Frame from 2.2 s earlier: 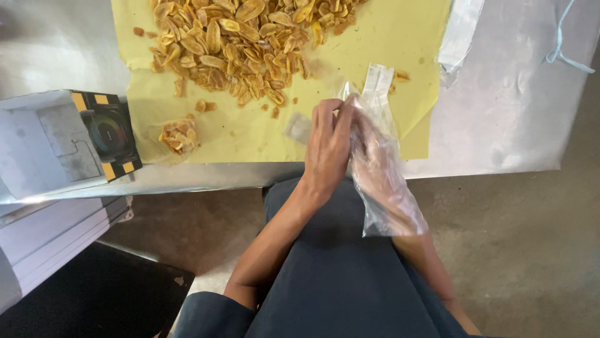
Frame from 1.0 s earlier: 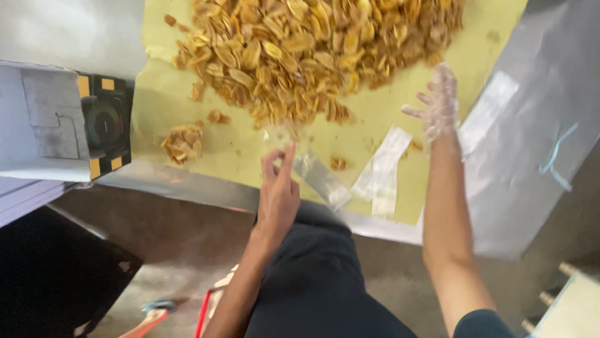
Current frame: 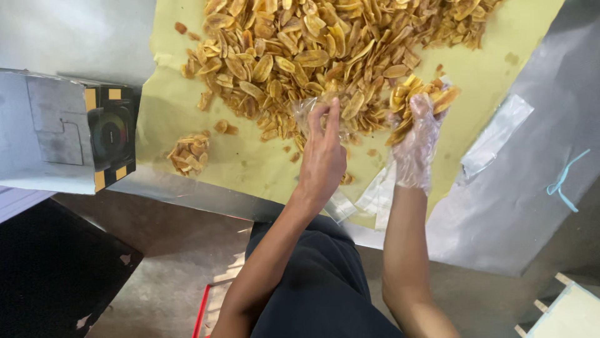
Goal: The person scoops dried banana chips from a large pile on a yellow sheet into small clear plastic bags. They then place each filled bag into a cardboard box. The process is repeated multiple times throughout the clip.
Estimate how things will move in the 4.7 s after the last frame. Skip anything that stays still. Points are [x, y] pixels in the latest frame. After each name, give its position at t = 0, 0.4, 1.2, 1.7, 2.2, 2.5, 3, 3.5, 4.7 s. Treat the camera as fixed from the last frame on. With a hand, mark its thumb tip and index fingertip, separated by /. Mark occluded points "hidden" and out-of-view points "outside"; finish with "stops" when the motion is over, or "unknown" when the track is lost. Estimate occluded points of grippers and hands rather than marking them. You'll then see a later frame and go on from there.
small clear plastic bag: [317, 115] [334, 122] [335, 123] [332, 124] [329, 128] [326, 128] [242, 194] [232, 211] [226, 248]
handful of banana chips: [417, 100] [368, 119] hidden hidden hidden hidden hidden hidden hidden
handful of banana chips: hidden hidden hidden [425, 100] [345, 109] hidden hidden hidden hidden
left hand: [332, 145]/[333, 98] [339, 147]/[335, 100] [333, 155]/[335, 110] [332, 147]/[325, 103] [334, 141]/[321, 100] [325, 142]/[315, 100] [254, 202]/[231, 170] [237, 199]/[233, 181] [254, 237]/[250, 229]
right hand: [417, 98]/[431, 87] [351, 130]/[384, 111] [360, 86]/[393, 69] [415, 104]/[432, 95] [337, 136]/[346, 125] [370, 136]/[374, 131] [399, 178]/[406, 172] [385, 206]/[390, 197] [337, 213]/[342, 205]

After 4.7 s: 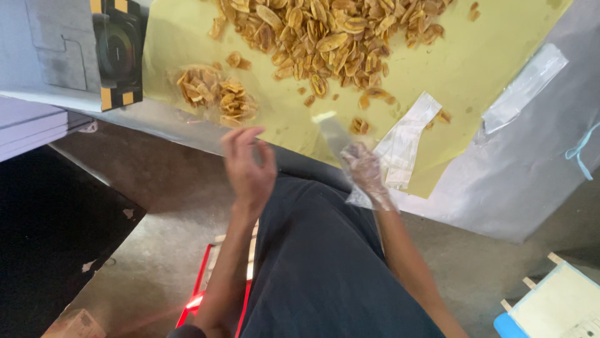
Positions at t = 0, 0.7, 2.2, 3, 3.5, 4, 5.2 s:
small clear plastic bag: [336, 137] [341, 149] [361, 154] [532, 100] stops
small clear plastic bag: hidden hidden hidden [370, 140] [375, 137] [381, 158] [382, 205]
left hand: [262, 142]/[259, 128] [320, 140]/[329, 127] [354, 140]/[356, 131] [322, 147]/[317, 128] [361, 143]/[358, 137] [373, 168]/[368, 168] [365, 184]/[372, 188]
right hand: [344, 155]/[350, 146] [372, 156]/[390, 141] [408, 127]/[406, 119] [377, 133]/[395, 131] [358, 151]/[389, 145] [350, 174]/[392, 158] [385, 191]/[391, 197]

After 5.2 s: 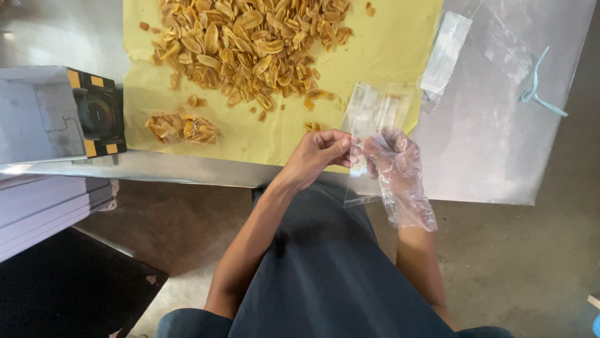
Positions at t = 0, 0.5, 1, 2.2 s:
small clear plastic bag: [367, 155] [372, 178] [382, 161] [365, 90]
left hand: [346, 140]/[356, 144] [361, 134]/[359, 132] [362, 143]/[365, 131] [358, 158]/[366, 131]
right hand: [365, 141]/[375, 146] [362, 160]/[365, 163] [376, 139]/[379, 134] [345, 101]/[348, 80]

